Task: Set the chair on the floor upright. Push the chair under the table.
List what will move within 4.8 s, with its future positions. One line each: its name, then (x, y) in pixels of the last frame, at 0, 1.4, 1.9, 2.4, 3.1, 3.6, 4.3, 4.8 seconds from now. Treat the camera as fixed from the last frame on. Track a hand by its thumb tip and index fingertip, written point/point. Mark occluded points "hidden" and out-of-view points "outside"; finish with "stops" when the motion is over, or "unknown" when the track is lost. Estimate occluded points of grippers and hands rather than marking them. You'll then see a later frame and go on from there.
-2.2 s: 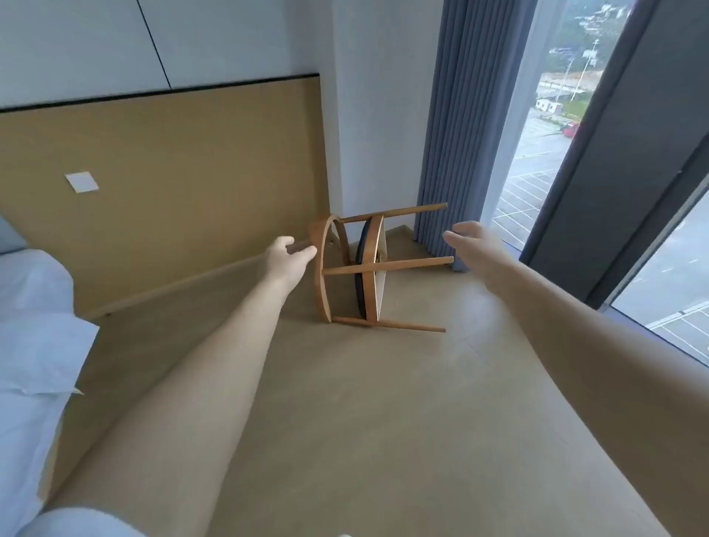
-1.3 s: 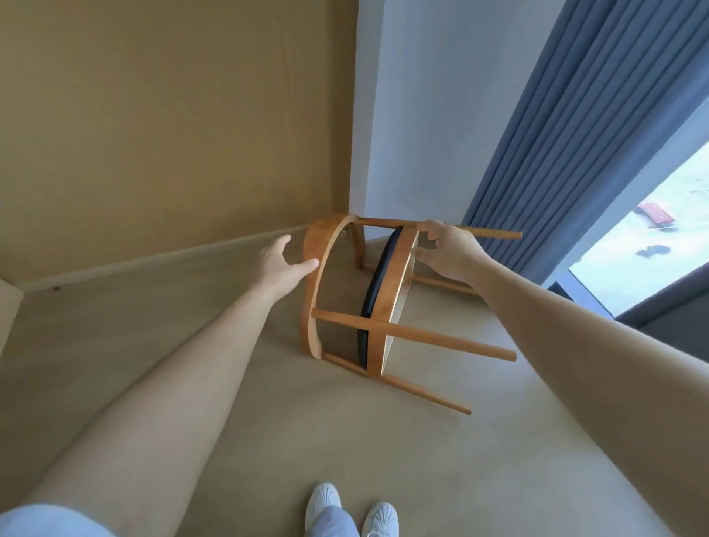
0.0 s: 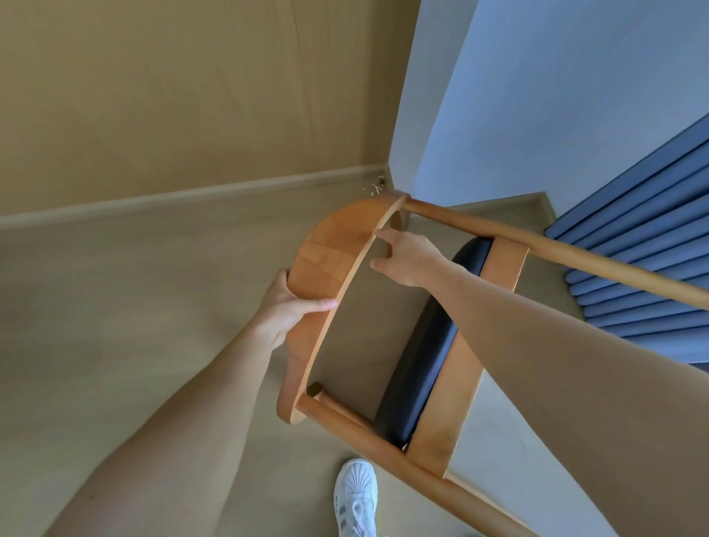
wooden armchair with black seat: (421, 349) (306, 311) (201, 331) (254, 390) (335, 457) (344, 487) outside outside
left hand: (340, 302)/(306, 275) (148, 271)/(81, 182) outside outside/(18, 518) outside outside outside unknown

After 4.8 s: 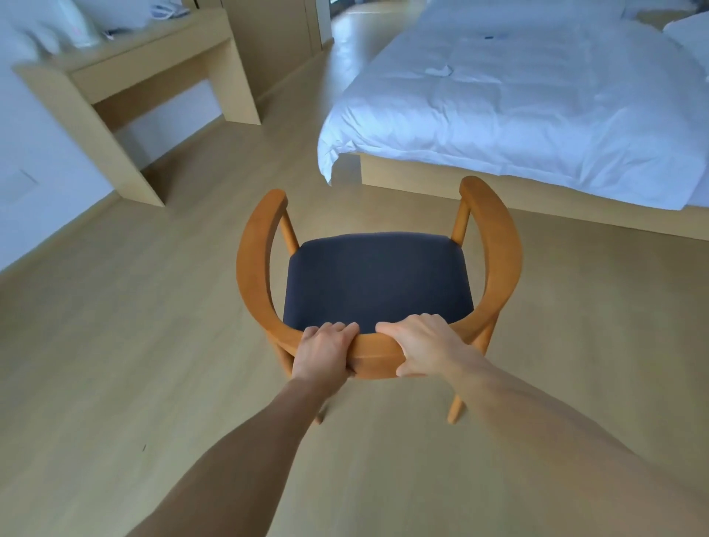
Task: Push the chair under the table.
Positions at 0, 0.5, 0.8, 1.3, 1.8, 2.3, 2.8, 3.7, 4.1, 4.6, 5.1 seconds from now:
wooden armchair with black seat: (379, 290) (369, 235) (361, 204) (319, 163) (279, 121) (254, 93) (240, 76) (227, 60) (219, 55) (220, 48) (223, 47)
left hand: (355, 365)/(356, 343) (358, 297)/(358, 276) (360, 261)/(356, 242) (325, 207)/(323, 191) (284, 158)/(280, 146) (261, 124)/(256, 113) (248, 100)/(243, 90) (241, 78)/(235, 70) (237, 71)/(230, 62) (237, 63)/(229, 55) (237, 61)/(230, 56)
right hand: (391, 373)/(382, 337) (392, 298)/(378, 270) (389, 256)/(376, 236) (351, 199)/(337, 184) (308, 148)/(298, 136) (279, 115)/(270, 103) (264, 93)/(256, 84) (253, 73)/(243, 67) (249, 64)/(239, 59) stops

